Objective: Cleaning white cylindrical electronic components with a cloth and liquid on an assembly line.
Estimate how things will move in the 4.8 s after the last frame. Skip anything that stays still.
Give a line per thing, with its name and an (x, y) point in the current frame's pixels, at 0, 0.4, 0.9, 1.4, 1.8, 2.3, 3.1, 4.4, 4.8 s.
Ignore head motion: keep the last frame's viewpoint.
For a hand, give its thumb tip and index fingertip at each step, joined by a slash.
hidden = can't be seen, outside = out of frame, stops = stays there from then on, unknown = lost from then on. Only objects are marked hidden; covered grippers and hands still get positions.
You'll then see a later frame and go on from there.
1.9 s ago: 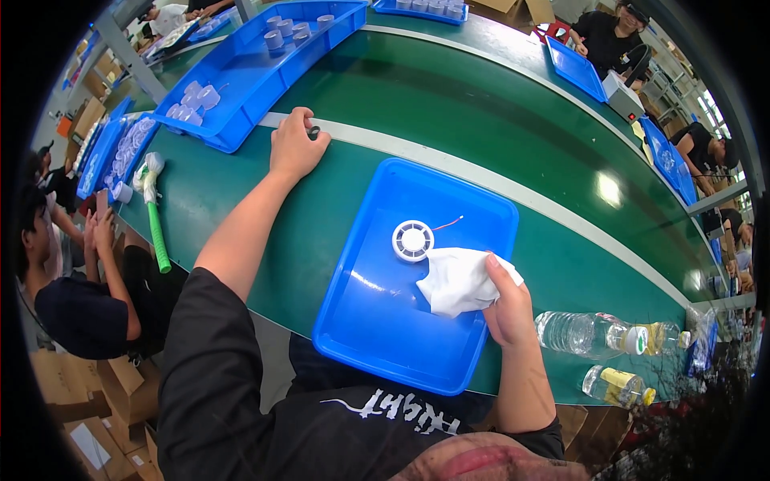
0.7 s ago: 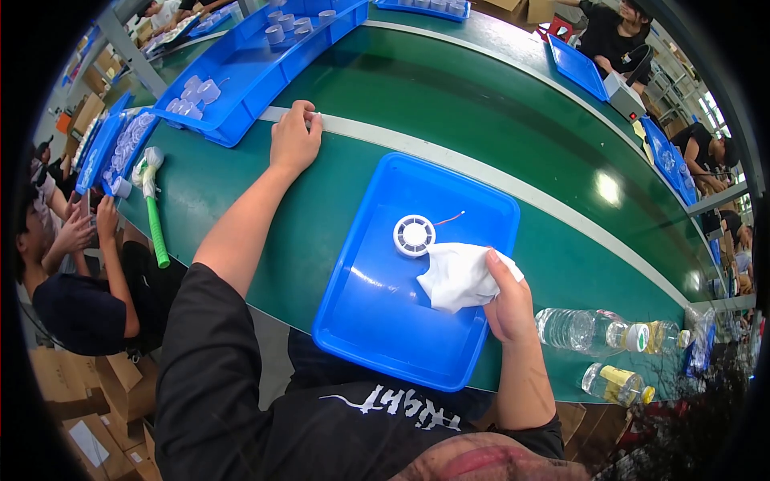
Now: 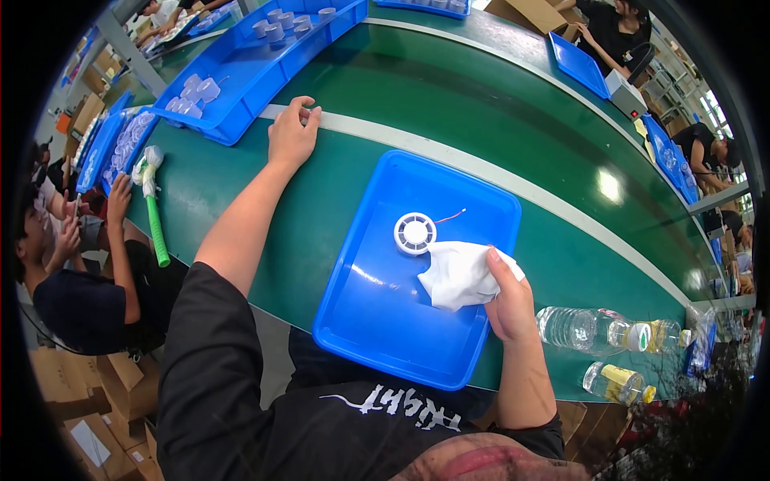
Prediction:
white cloth: (463, 274) (462, 274) (462, 274) (461, 274) (460, 275) (457, 275) (458, 275) (454, 287) (450, 275)
shallow blue tray: (417, 271) (417, 271) (417, 271) (417, 271) (417, 271) (417, 271) (417, 271) (469, 189) (510, 108)
white cylindrical component with wire: (415, 233) (415, 233) (415, 233) (415, 233) (415, 233) (415, 233) (415, 233) (437, 202) (497, 92)
left hand: (316, 109)/(311, 105) (307, 111)/(304, 107) (311, 115)/(302, 103) (312, 114)/(301, 103) (312, 114)/(301, 103) (311, 115)/(301, 104) (310, 115)/(301, 105) (383, 270)/(395, 253) (479, 143)/(477, 131)

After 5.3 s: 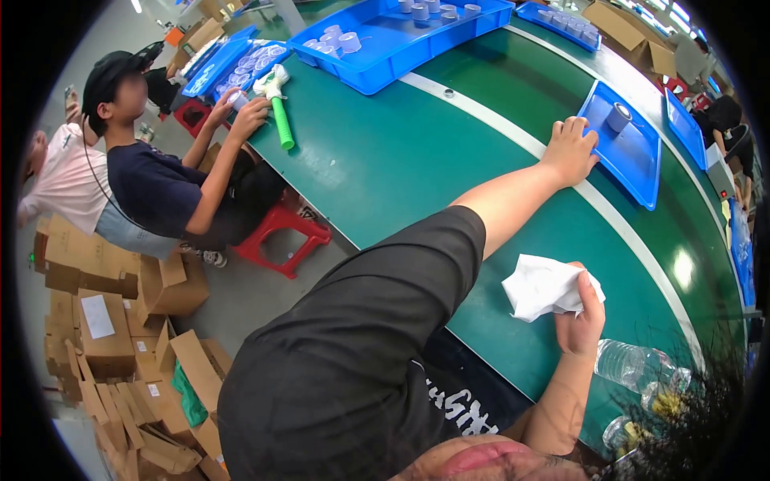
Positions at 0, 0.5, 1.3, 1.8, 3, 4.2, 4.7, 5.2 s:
shallow blue tray: (622, 144) (624, 139) (635, 143) (624, 150) (635, 165) (548, 245) stops
white cylindrical component with wire: (618, 118) (625, 117) (643, 123) (633, 119) (658, 141) (626, 134) (628, 126) (628, 126)
left hand: (596, 158)/(595, 143) (598, 140)/(570, 104) (597, 128)/(586, 133) (597, 135)/(583, 153) (598, 175)/(600, 161) (604, 128)/(611, 111) (598, 124)/(600, 104) (441, 209)/(442, 187)
right hand: (588, 273)/(564, 270) (576, 269)/(551, 265) (576, 268)/(547, 266) (578, 268)/(556, 263) (568, 260)/(546, 255) (565, 260)/(535, 261) (564, 268)/(534, 272) (596, 277)/(576, 269)

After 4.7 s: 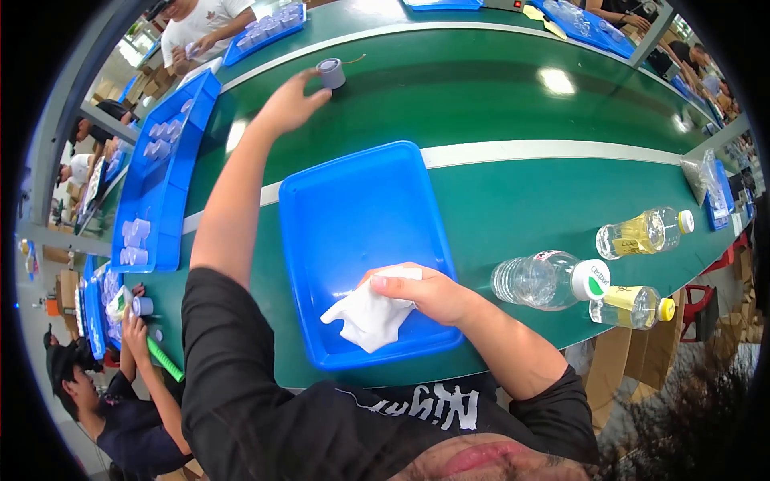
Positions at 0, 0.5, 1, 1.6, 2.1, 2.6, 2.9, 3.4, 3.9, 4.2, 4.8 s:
white cloth: (372, 313) (399, 284) (397, 355) (404, 375) (406, 385) (437, 376) (436, 377) (383, 352) (412, 383) (410, 432) (433, 352)
white cylindrical component with wire: (143, 307) (143, 307) (163, 309) (193, 311) (349, 391) (372, 396) (373, 393) (344, 392) (347, 420) (372, 439) (339, 378)
left hand: (327, 94)/(318, 73) (275, 311)/(263, 293) (160, 270)/(141, 268) (204, 307)/(189, 288) (364, 376)/(353, 371) (367, 370)/(383, 321) (385, 387)/(382, 330) (386, 381)/(374, 325) (390, 398)/(388, 372) (384, 424)/(399, 408) (375, 372)/(352, 310)
right hand: (373, 279)/(359, 302) (420, 242)/(400, 251) (420, 335)/(405, 330) (427, 356)/(410, 356) (410, 353)/(394, 356) (411, 380)/(428, 376) (410, 382)/(427, 378) (403, 389)/(405, 351) (388, 409)/(397, 345) (425, 360)/(392, 374) (442, 357)/(435, 330)

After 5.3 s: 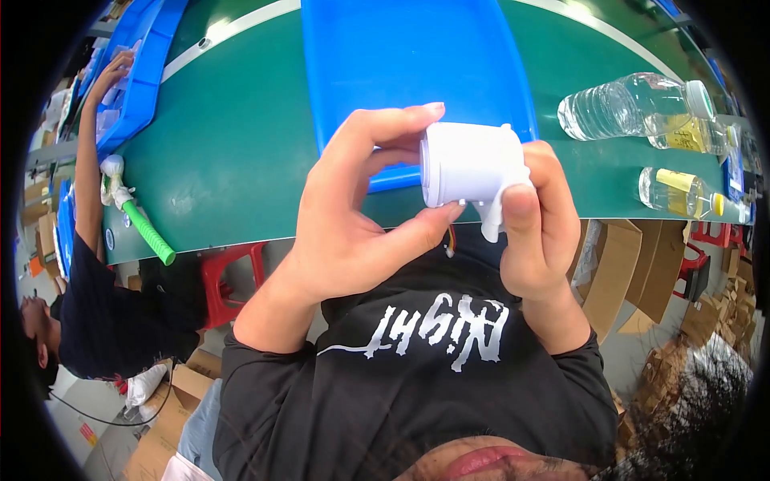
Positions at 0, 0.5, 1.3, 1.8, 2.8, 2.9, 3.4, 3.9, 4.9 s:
white cloth: (505, 192) (531, 170) (511, 197) (522, 186) (508, 185) (495, 191) (579, 152) (545, 134) (464, 114)
white cylindrical component with wire: (469, 164) (465, 164) (468, 174) (476, 165) (469, 162) (460, 159) (461, 158) (458, 155) (429, 156)
left hand: (445, 199)/(436, 114) (446, 207)/(434, 122) (428, 204)/(439, 123) (442, 214)/(435, 99) (439, 193)/(453, 111) (424, 184)/(454, 123) (426, 190)/(415, 69) (418, 188)/(392, 50) (431, 179)/(410, 61)
right hand: (515, 181)/(493, 174) (501, 211)/(515, 184) (506, 196)/(495, 183) (520, 196)/(514, 184) (509, 187)/(503, 183) (512, 147)/(485, 159) (650, 167)/(577, 103) (599, 156)/(559, 116) (466, 197)/(465, 138)

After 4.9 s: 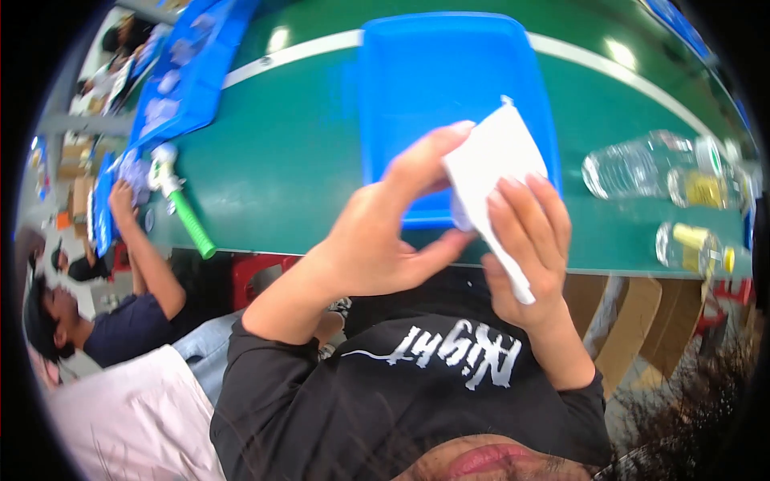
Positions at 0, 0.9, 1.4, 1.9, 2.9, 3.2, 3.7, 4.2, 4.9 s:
white cloth: (497, 174) (530, 121) (531, 112) (511, 116) (497, 116) (493, 117) (501, 113) stops
white cylindrical component with wire: (463, 207) (436, 140) stops
left hand: (462, 228)/(456, 128) (396, 46)/(375, 23) (377, 46)/(358, 38) (371, 53)/(356, 45) (370, 54)/(362, 54) stops
right hand: (489, 248)/(495, 197) (576, 99)/(545, 86) (567, 89)/(534, 78) (545, 87)/(512, 80) (522, 80)/(493, 80) (520, 79)/(489, 83) (536, 72)/(499, 74) (536, 76)/(505, 79) unknown

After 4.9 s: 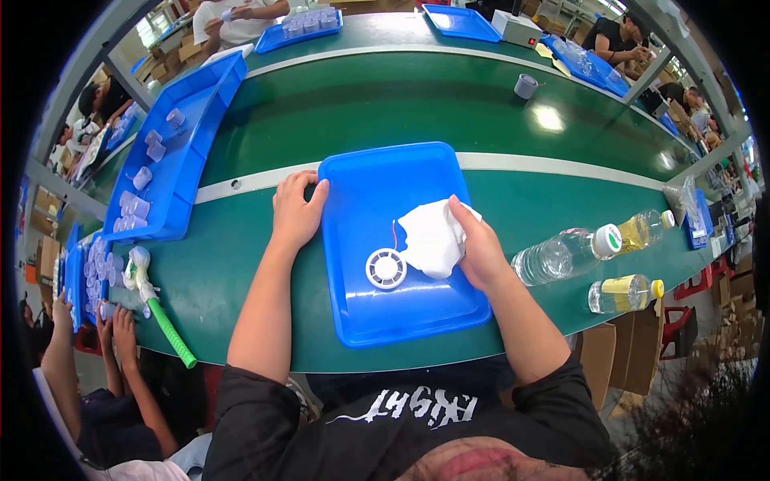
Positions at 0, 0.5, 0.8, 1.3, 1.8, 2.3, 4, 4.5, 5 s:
white cloth: (436, 234) (434, 234) (448, 230) (447, 229) (429, 239) hidden (422, 238) (436, 237) (474, 217)
left hand: (325, 182)/(317, 181) (328, 188)/(312, 176) (340, 184)/(325, 175) (341, 185)/(326, 176) (327, 191)/(314, 179) (325, 188)/(312, 178) (322, 187)/(309, 172) (489, 439)/(509, 416) (403, 408)/(403, 375)

